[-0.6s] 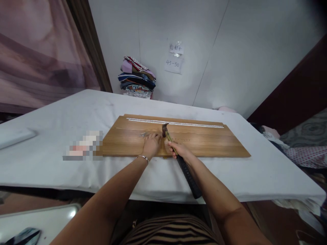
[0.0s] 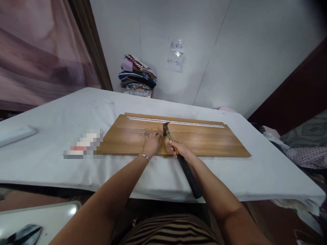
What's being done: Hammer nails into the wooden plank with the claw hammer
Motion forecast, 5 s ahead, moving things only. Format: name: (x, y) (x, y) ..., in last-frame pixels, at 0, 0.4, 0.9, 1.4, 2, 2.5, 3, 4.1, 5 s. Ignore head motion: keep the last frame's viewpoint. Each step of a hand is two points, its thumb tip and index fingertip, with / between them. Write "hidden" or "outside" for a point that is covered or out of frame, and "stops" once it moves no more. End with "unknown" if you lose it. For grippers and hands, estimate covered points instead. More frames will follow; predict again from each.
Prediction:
right hand: (166, 141)/(170, 145) (166, 142)/(171, 146) (166, 141)/(171, 146) (166, 142)/(171, 146) (165, 141)/(170, 145) (165, 140)/(169, 144) (165, 140)/(170, 145) (166, 145)/(163, 143) (203, 135)/(204, 135)

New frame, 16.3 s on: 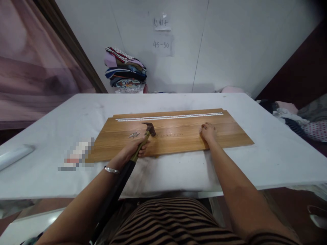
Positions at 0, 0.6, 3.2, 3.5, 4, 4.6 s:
claw hammer with black grip: (133, 161) (134, 161) (165, 154) (175, 158) (169, 161) (169, 158)
left hand: (149, 136)/(147, 141) (149, 135)/(148, 141) (170, 129)/(171, 132) unknown
right hand: (204, 128)/(200, 127) (204, 128)/(200, 127) (162, 142)/(164, 141) (164, 149)/(170, 146) (157, 153)/(159, 148) (156, 151)/(160, 147)

